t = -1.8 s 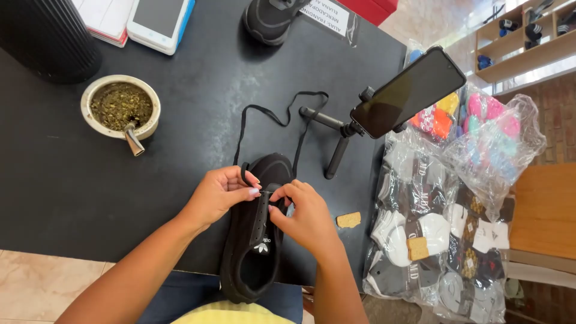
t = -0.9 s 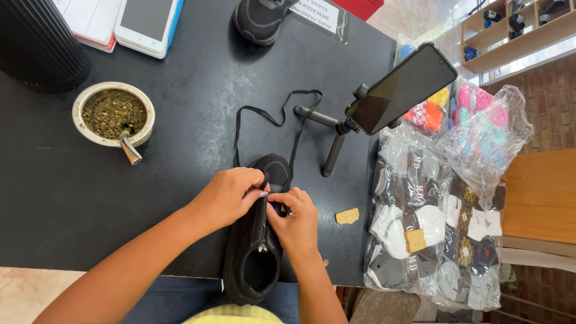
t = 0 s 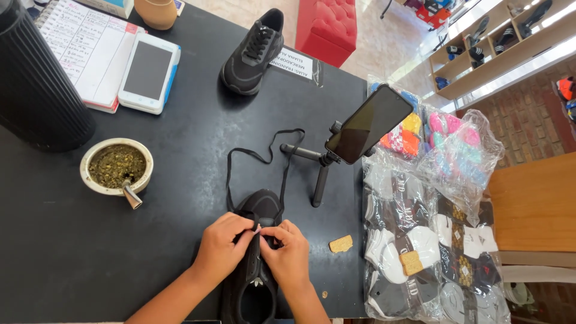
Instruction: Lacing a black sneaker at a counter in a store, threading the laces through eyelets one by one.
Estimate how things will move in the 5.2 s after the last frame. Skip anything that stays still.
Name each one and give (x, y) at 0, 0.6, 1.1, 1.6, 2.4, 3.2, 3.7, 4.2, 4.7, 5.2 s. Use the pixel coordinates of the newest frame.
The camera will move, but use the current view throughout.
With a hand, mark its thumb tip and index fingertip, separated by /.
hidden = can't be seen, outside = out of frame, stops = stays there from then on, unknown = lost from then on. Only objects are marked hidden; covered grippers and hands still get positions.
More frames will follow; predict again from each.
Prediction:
black sneaker with white insole logo: (252, 259) (252, 259) (253, 261) (249, 268) (251, 268) (255, 266) (267, 266) stops
flat black shoelace: (261, 159) (262, 159) (256, 162) (248, 164) (257, 162) (262, 165) (276, 195) (291, 208) (290, 199) (285, 194)
left hand: (250, 228)/(254, 232) (251, 236)/(249, 238) (264, 260)/(255, 231) (273, 275)/(253, 230) (261, 274)/(245, 214) (252, 261)/(242, 221) (294, 272)/(304, 250) (212, 226)/(228, 222) (231, 252)/(219, 277) (231, 239)/(233, 238)
right hand: (258, 234)/(258, 235) (261, 234)/(260, 236) (281, 223)/(274, 220) (235, 196)/(225, 199) (261, 237)/(263, 236) (295, 234)/(295, 239) (323, 259)/(319, 264) (374, 214)/(378, 199) (294, 241)/(294, 230) (294, 237)/(298, 228)

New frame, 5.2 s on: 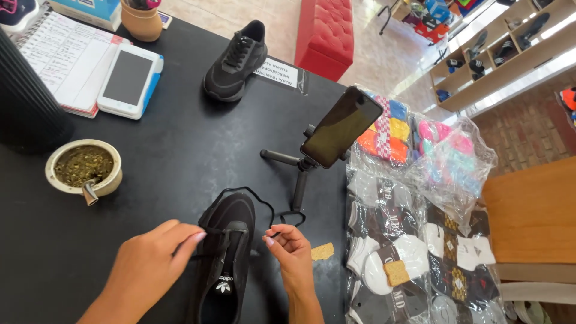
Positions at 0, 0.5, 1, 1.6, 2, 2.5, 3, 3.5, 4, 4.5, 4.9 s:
black sneaker with white insole logo: (225, 261) (226, 266) (225, 266) (226, 268) (231, 264) (231, 263) (234, 265) (227, 255) (205, 247) stops
flat black shoelace: (256, 195) (260, 199) (263, 201) (264, 201) (261, 200) (262, 200) (261, 200) (244, 230) (230, 235) (238, 189) (243, 187)
left hand: (196, 237)/(199, 238) (237, 230)/(236, 229) (238, 239)/(237, 238) (244, 241)/(244, 238) (241, 240)/(241, 239) (241, 240)/(242, 240) (240, 237)/(233, 249) (237, 311)/outside (244, 311)/(243, 318) (241, 308)/(265, 270) (245, 272)/(274, 253)
right hand: (267, 239)/(271, 230) (269, 235)/(276, 227) (256, 230)/(266, 219) (253, 232)/(258, 227) (251, 233)/(254, 228) (253, 234)/(255, 232) (224, 298)/(250, 230) (229, 273)/(259, 226) (250, 310)/(240, 302) (253, 306)/(243, 321) (231, 302)/(219, 311)

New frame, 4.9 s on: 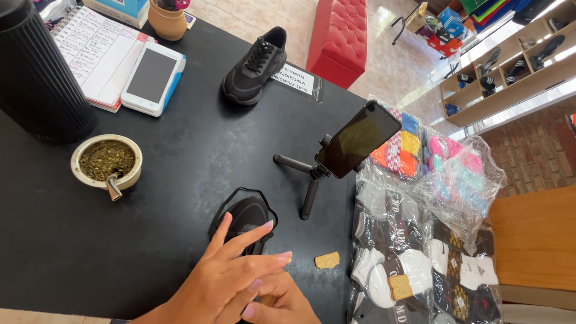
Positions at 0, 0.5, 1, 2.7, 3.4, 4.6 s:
black sneaker with white insole logo: (239, 236) (239, 236) (239, 236) (227, 269) (228, 266) (229, 264)
flat black shoelace: (259, 193) (261, 194) (265, 222) (216, 268) (244, 237) (243, 233)
left hand: (257, 277)/(286, 260) (246, 267)/(255, 267) (249, 242)/(257, 246) unknown
right hand: (240, 305)/(228, 313) (251, 284)/(241, 295) (268, 251)/(253, 266) (261, 200)/(246, 199) (256, 211)/(242, 207) (262, 204)/(248, 212)

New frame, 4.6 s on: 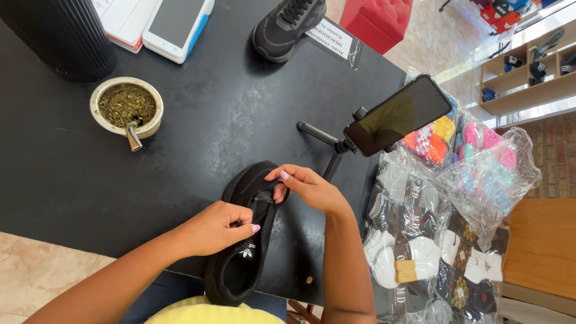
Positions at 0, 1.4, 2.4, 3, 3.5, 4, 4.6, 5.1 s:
flat black shoelace: (261, 202) (258, 207) (249, 216) (258, 235) (305, 233) (306, 232) (276, 218) (277, 215)
left hand: (253, 228)/(240, 238) (255, 232)/(242, 241) (248, 246)/(235, 250) (209, 259)/(200, 251) (202, 224)/(207, 198) (253, 232)/(262, 193) (256, 223)/(266, 220) (259, 220)/(265, 215)
right hand: (284, 175)/(268, 181) (268, 185)/(276, 201) (252, 225)/(246, 219) (305, 261)/(298, 256) outside outside/(526, 312) (292, 241)/(288, 235) (286, 222)/(282, 222)

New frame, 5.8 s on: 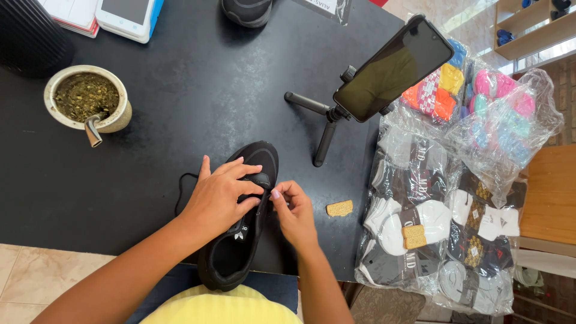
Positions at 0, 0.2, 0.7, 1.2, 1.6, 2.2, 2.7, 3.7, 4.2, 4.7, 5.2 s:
flat black shoelace: (269, 193) (269, 192) (266, 191) (272, 196) (269, 192) (266, 191) (261, 188) (223, 198) (233, 201) (246, 204) (256, 194)
left hand: (255, 201)/(259, 194) (256, 200)/(259, 194) (257, 200)/(261, 196) (258, 198)/(259, 197) (256, 190)/(254, 192) (252, 185)/(251, 190) (237, 180)/(235, 184) unknown
right hand: (276, 191)/(273, 194) (276, 193)/(274, 198) (271, 194)/(270, 197) (285, 192)/(282, 184) (274, 197)/(279, 194) (273, 197)/(275, 202) (250, 210)/(280, 211) (256, 213)/(283, 206) (256, 215)/(271, 187) (295, 273)/(284, 275) (271, 258)/(272, 236)

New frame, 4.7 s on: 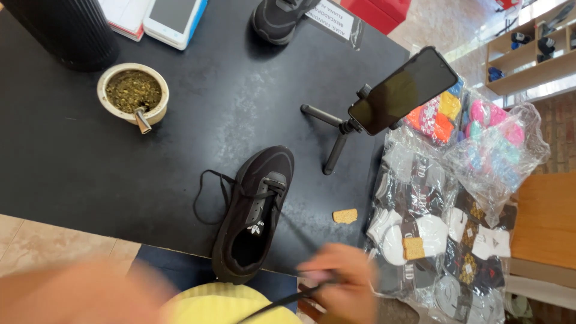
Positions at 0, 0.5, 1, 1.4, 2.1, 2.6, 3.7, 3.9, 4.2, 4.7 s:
flat black shoelace: (270, 200) (270, 196) (232, 189) (225, 195) (227, 173) (248, 169) (243, 160) stops
left hand: outside/(207, 268) (255, 197)/(245, 203) (170, 186)/(170, 198) (23, 221)/(7, 218) (241, 196)/(248, 198) (259, 183)/(258, 176) (263, 179)/(260, 183) stops
right hand: (311, 267)/(301, 268) (285, 255)/(286, 235) (277, 216)/(265, 205) (288, 222)/(261, 200) (269, 202)/(267, 201) (264, 198)/(265, 194) stops

